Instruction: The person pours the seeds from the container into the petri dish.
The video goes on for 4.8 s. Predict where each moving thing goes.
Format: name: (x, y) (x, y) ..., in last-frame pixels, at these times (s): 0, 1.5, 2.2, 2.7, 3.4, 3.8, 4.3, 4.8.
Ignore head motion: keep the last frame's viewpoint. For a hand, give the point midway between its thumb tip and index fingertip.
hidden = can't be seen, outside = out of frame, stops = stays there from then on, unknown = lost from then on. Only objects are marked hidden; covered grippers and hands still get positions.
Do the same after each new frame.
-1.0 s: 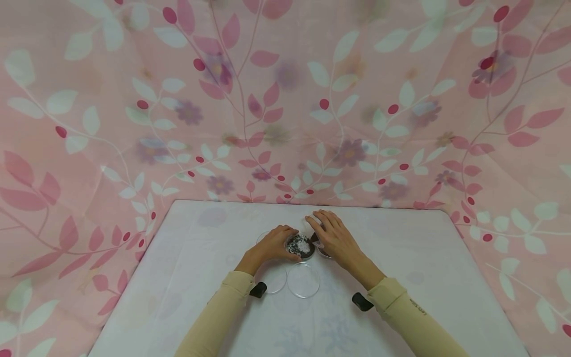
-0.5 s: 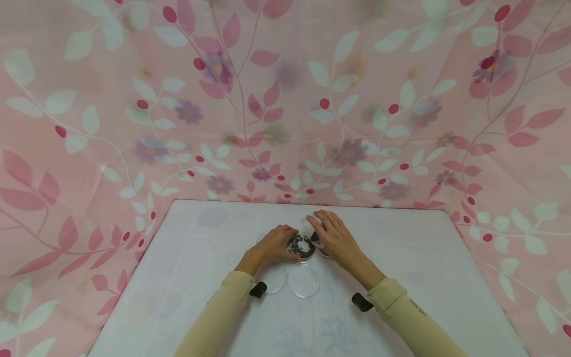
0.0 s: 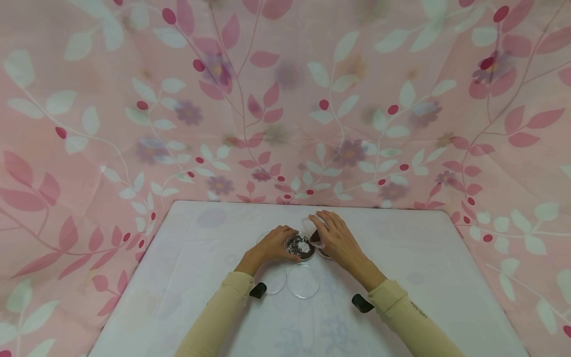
clear plastic seed container: (316, 231) (356, 233) (370, 245) stops
right hand: (315, 229) (356, 231) (372, 242) (374, 245) (375, 243) (368, 238) (325, 252) (302, 277)

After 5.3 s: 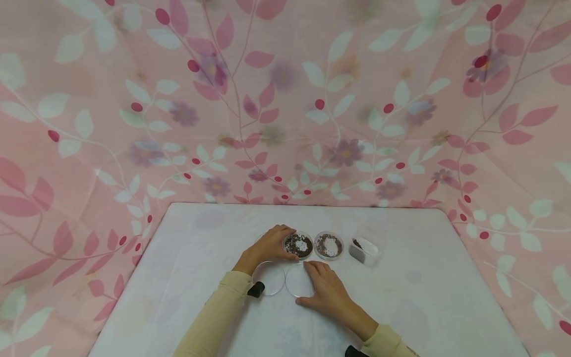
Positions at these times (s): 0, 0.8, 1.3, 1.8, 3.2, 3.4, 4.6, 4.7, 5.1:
clear petri dish lid: (301, 281) (306, 277) (318, 252) (321, 237) (325, 241) (325, 241) (306, 242) (305, 242) (299, 243)
right hand: (298, 282) (303, 276) (313, 252) (318, 237) (311, 239) (310, 239) (298, 243) (297, 243) (293, 242)

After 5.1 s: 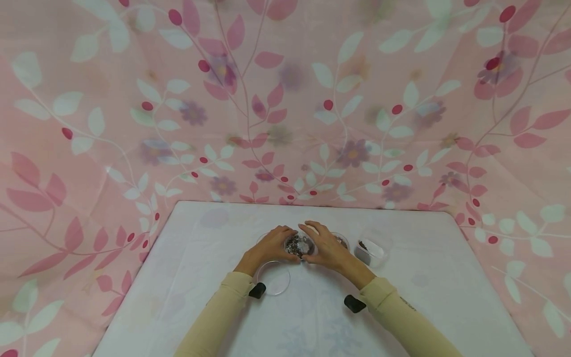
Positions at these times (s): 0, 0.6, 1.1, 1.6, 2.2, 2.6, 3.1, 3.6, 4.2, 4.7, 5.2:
left hand: (297, 247) (295, 247) (287, 248) (285, 248) (276, 245) (269, 247) stops
right hand: (299, 242) (293, 244) (290, 247) (289, 249) (289, 250) (289, 250) (289, 250) (291, 242) (354, 228) (381, 245) (380, 248)

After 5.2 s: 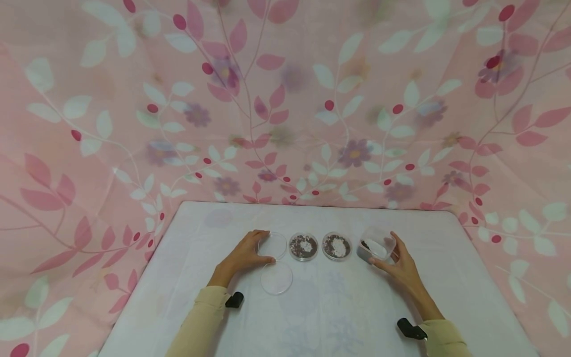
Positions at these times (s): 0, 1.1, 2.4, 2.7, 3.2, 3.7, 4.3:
clear plastic seed container: (377, 246) (376, 246) (327, 223) (313, 225) (292, 230) (284, 233) (282, 234)
right hand: (382, 247) (380, 247) (327, 222) (312, 225) (291, 228) (282, 230) (276, 229)

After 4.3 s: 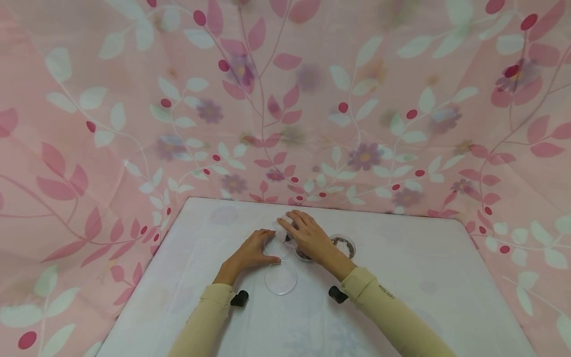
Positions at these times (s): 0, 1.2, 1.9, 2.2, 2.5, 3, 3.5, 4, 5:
clear plastic seed container: (289, 234) (290, 234) (291, 234) (291, 234) (291, 233) (298, 228) (321, 225) (351, 222) (381, 248)
right hand: (284, 229) (284, 228) (286, 230) (289, 231) (290, 231) (300, 229) (320, 225) (351, 224) (386, 248)

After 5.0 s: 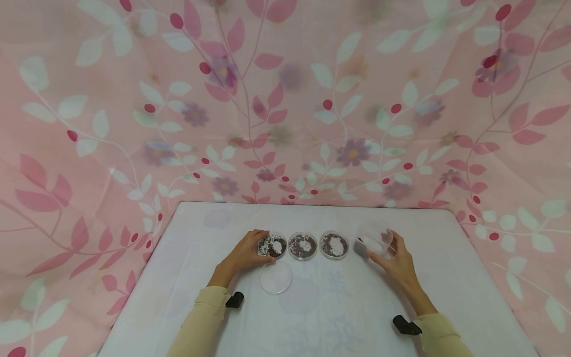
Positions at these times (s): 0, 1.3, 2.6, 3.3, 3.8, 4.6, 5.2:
right hand: (378, 243) (378, 245) (339, 230) (272, 270) (271, 281) (272, 280) (273, 274)

